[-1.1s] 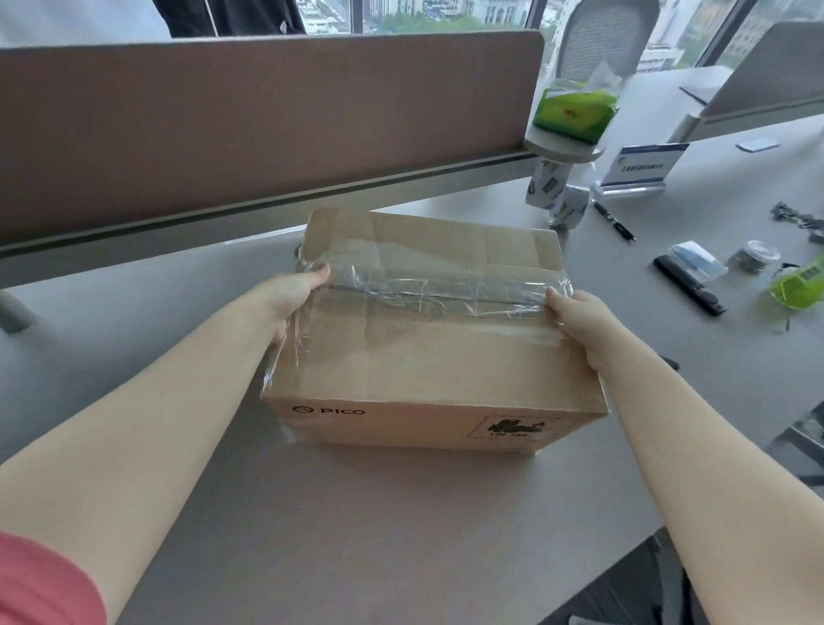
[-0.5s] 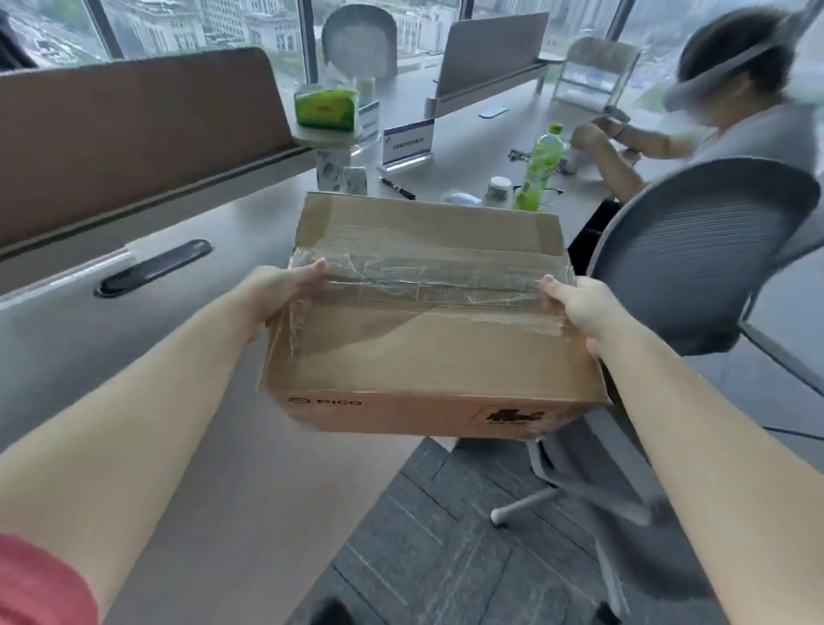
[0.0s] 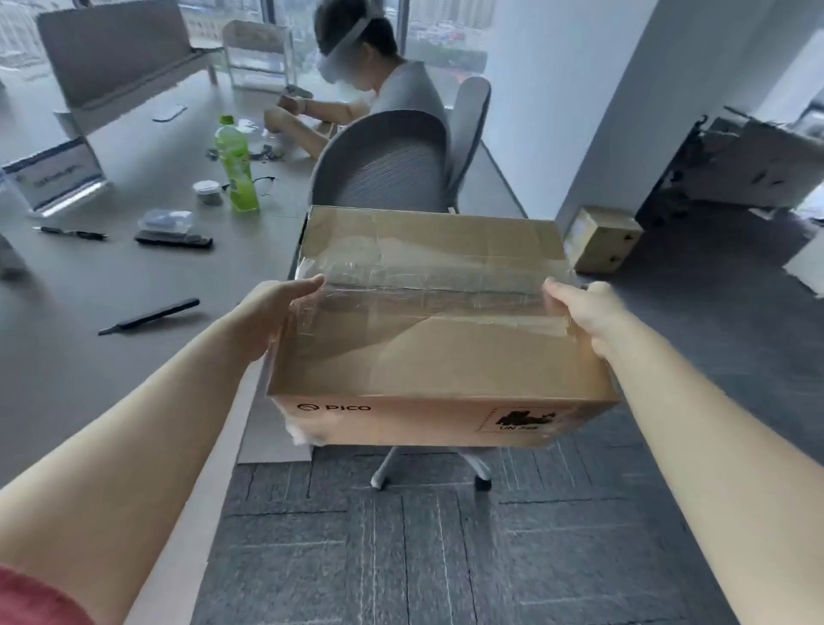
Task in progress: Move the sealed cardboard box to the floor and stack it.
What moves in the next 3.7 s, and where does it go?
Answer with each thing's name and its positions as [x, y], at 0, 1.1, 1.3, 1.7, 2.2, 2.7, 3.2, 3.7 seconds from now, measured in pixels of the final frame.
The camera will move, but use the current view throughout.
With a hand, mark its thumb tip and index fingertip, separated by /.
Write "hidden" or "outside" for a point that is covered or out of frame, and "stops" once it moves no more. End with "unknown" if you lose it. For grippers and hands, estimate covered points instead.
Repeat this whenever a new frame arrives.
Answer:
taped brown PICO cardboard box: [438, 325] [818, 320] [814, 295] [805, 227] [796, 193] [756, 169] [706, 155] [665, 170]
left hand: [332, 277]/[323, 287] [732, 270]/[739, 275] [740, 246]/[750, 253] [746, 194]/[750, 197] [748, 172]/[756, 174] [717, 155]/[724, 156] [675, 144]/[679, 147] [643, 164]/[645, 165]
right hand: [541, 275]/[557, 290] outside outside outside outside [799, 163]/[794, 165] [737, 153]/[734, 155] [689, 169]/[687, 169]

